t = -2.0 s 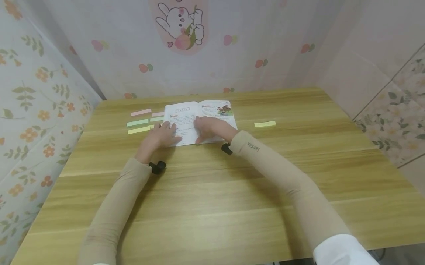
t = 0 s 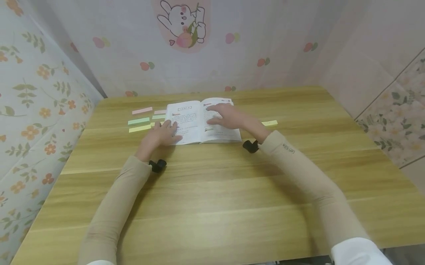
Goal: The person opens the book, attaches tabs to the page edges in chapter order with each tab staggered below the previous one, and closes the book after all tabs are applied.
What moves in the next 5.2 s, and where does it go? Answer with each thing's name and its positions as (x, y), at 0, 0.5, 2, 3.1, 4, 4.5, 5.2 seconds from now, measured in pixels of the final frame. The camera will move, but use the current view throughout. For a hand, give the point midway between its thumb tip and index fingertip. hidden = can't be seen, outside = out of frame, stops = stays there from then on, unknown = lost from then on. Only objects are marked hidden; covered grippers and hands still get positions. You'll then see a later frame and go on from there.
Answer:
yellow sticky tab pad: (268, 123) (268, 123) (268, 123) (268, 123) (267, 122) (263, 115) (258, 109)
right hand: (209, 115) (222, 107) (261, 109) (274, 124) (275, 123) (273, 117) (268, 111)

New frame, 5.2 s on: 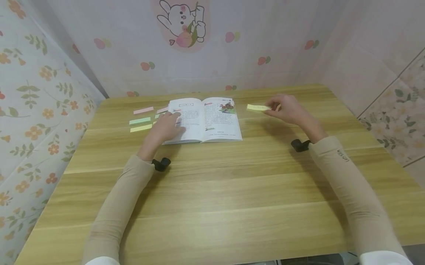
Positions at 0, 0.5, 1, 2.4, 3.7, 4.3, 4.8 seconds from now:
yellow sticky tab pad: (258, 107) (250, 106) (240, 104) (224, 109) (221, 111) stops
left hand: (183, 121) (196, 111) (213, 109) (223, 112) stops
right hand: (268, 110) (261, 108) (251, 107) (235, 108) stops

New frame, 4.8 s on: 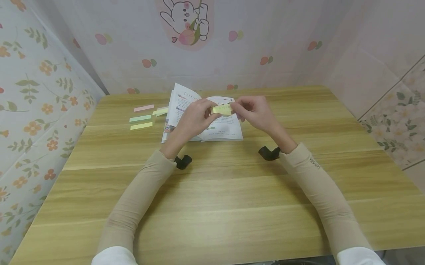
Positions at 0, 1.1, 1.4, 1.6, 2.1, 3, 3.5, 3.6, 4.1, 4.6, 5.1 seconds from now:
yellow sticky tab pad: (222, 110) (213, 104) (210, 101) (207, 100) (196, 98) (179, 101) (169, 105) (166, 107) (155, 112) (147, 118) (144, 123)
single yellow sticky tab: (223, 108) (233, 95) (232, 95) (233, 96) (233, 97) (231, 102) stops
left hand: (222, 112) (212, 103) (208, 101) (205, 100) (194, 98) (178, 101) (166, 105) (164, 106) (153, 112) (145, 117) (141, 124)
right hand: (235, 109) (247, 97) (246, 98) (246, 99) (246, 100) (243, 104) stops

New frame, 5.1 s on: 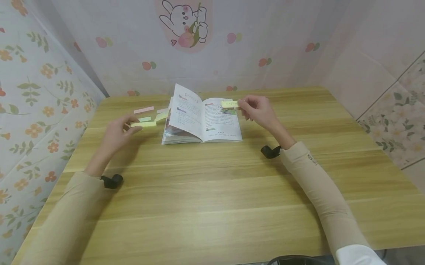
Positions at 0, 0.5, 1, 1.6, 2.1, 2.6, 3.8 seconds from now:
yellow sticky tab pad: (143, 124) (142, 134) (141, 138) stops
single yellow sticky tab: (230, 105) (229, 104) (229, 105) (228, 105) (232, 103) (233, 103) (236, 111)
left hand: (141, 125) (140, 133) (138, 140) (138, 141) (141, 126) (155, 105) (195, 103)

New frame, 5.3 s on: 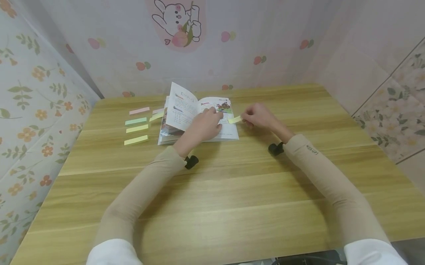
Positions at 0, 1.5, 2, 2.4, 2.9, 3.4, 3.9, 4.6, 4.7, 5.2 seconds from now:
left hand: (224, 121) (230, 129) (231, 127) (232, 124) (231, 126) (231, 126) (230, 126) (221, 113) (219, 113) (205, 106)
right hand: (246, 119) (248, 118) (239, 121) (235, 124) (237, 125) (238, 125) (239, 127) (233, 121) (233, 120) (227, 119)

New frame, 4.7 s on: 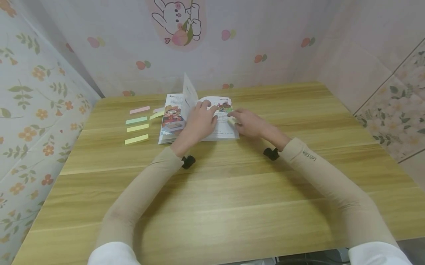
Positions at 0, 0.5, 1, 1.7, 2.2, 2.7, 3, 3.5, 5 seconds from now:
left hand: (219, 112) (205, 105) (194, 104) (176, 106) (168, 110) (165, 118) (165, 122) (165, 135) (171, 112)
right hand: (233, 119) (227, 118) (223, 117) (212, 119) (203, 123) (193, 129) (191, 131) (190, 132) (190, 123)

